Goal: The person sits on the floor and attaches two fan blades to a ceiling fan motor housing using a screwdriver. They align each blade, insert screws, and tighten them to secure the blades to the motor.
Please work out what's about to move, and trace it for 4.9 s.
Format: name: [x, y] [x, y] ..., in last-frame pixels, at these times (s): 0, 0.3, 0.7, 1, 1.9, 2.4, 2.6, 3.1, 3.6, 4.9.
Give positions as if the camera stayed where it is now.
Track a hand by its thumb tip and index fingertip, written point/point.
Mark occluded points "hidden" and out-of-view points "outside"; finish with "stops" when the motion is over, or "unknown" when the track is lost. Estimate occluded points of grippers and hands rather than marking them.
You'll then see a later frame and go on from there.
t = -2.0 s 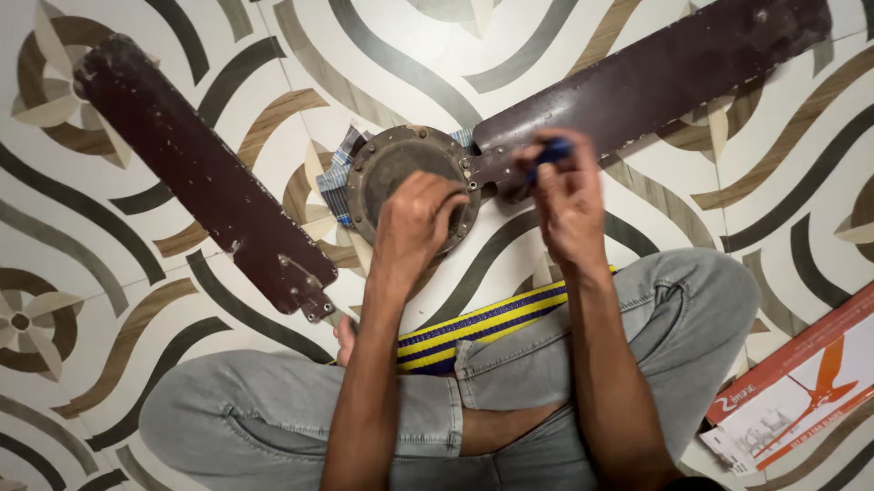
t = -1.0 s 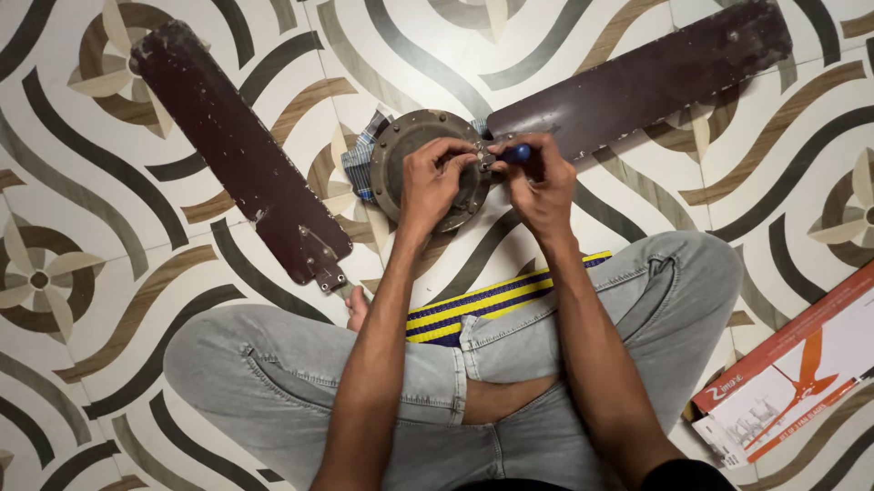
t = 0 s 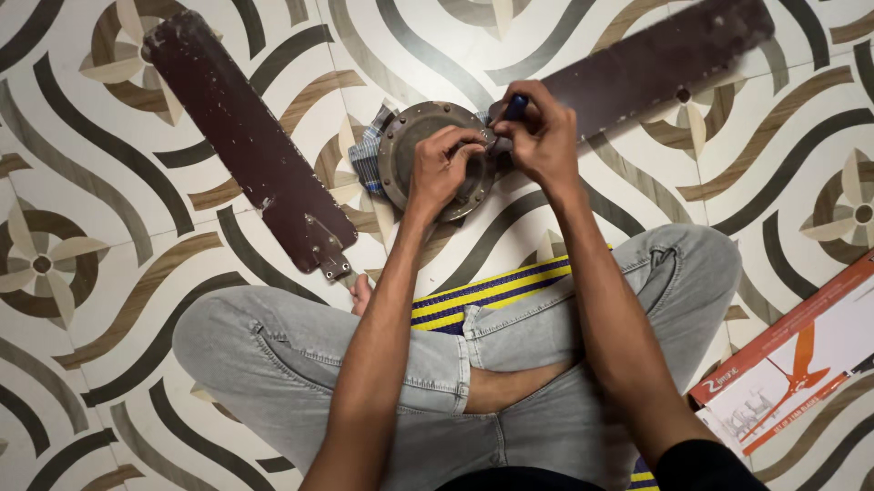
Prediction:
blue-handled screwdriver: [513, 109] [508, 101] [506, 104] [517, 124] [560, 149] [545, 145] [543, 146] [525, 155] [517, 158] [521, 147]
maroon fan blade: [636, 74] [630, 59] [633, 63] [639, 67] [641, 54] [636, 40] [639, 41] [637, 39] [632, 40] [643, 45]
left hand: [475, 145]/[481, 135] [472, 148]/[482, 136] [475, 151]/[480, 141] [473, 150]/[479, 142] [496, 151]/[500, 141] [501, 145]/[498, 109] [496, 169]/[484, 108] [491, 175]/[479, 115] [492, 174]/[481, 118] [496, 168]/[485, 116]
right hand: [515, 118]/[506, 96] [513, 113]/[498, 92] [511, 117]/[496, 100] [515, 132]/[508, 113] [525, 144]/[521, 140] [508, 142]/[506, 141] [512, 140]/[511, 132] [504, 148]/[504, 135] [500, 149]/[503, 139] [502, 143]/[510, 140]

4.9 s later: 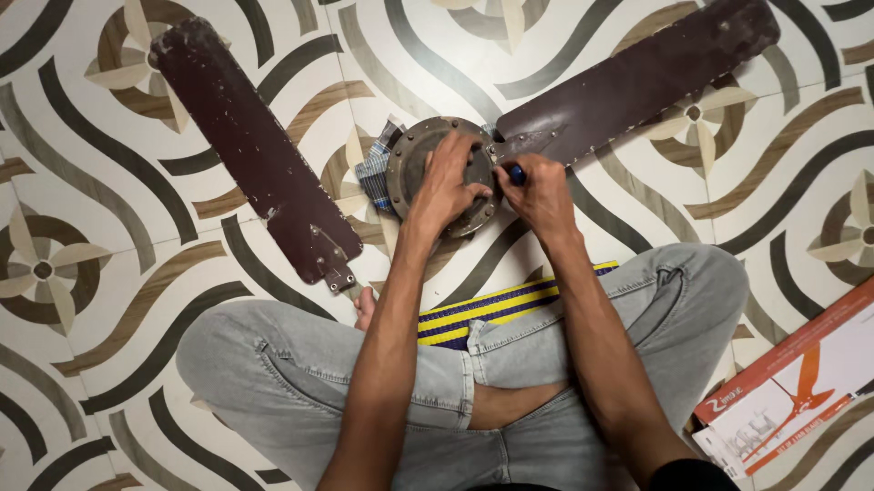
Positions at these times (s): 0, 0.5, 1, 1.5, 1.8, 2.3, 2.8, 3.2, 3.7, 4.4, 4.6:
blue-handled screwdriver: [516, 175] [519, 173] [573, 139] [548, 139] [545, 141] [550, 142] [524, 143] stops
left hand: [491, 194]/[481, 143] [490, 193]/[484, 141] [490, 193]/[485, 140] [489, 191]/[484, 141] [489, 191]/[482, 140] [488, 190]/[489, 145] [488, 188]/[495, 154] stops
right hand: [497, 170]/[505, 167] [497, 168]/[505, 168] [553, 147]/[587, 99] [533, 138]/[575, 120] [523, 144]/[565, 128] [521, 142]/[570, 128] [523, 147]/[538, 133] [519, 142]/[539, 133] [525, 146]/[541, 138] [526, 147]/[541, 142] [516, 147]/[543, 134]

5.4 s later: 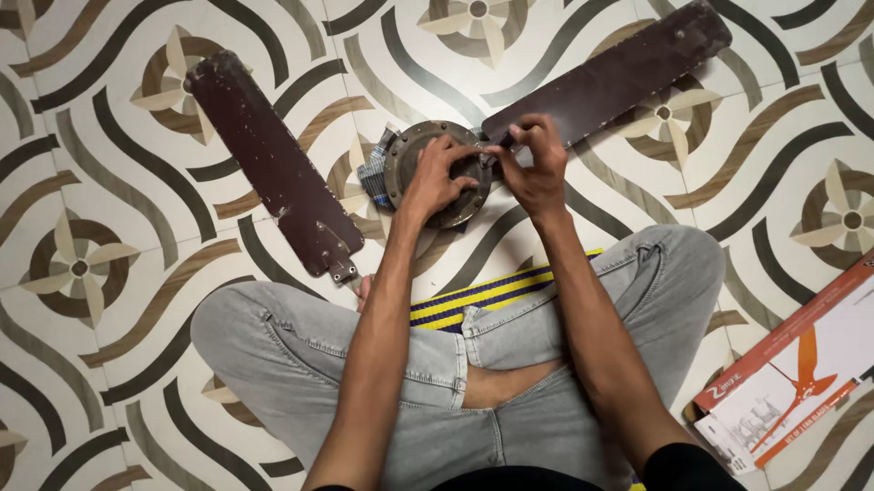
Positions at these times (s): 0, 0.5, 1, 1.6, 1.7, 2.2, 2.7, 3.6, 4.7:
blue-handled screwdriver: [507, 139] [502, 131] [501, 134] [501, 136] [499, 136] [501, 142] [509, 143] [514, 136] [531, 108]
maroon fan blade: [609, 82] [609, 82] [609, 82] [609, 82] [609, 82] [609, 82] [609, 82] [609, 82] [542, 26]
left hand: [477, 187]/[479, 149] [477, 185]/[479, 138] [477, 183]/[478, 140] [474, 180]/[475, 141] [474, 172]/[475, 139] [471, 165]/[469, 138] [452, 159]/[444, 136] [445, 151]/[413, 115] [454, 156]/[407, 131]
right hand: [496, 142]/[515, 131] [505, 138]/[515, 127] [503, 135]/[513, 127] [495, 137]/[508, 128] [497, 137]/[504, 129] [500, 139]/[523, 121] [497, 144]/[516, 138] [502, 131]/[517, 129] [518, 106]/[543, 99]

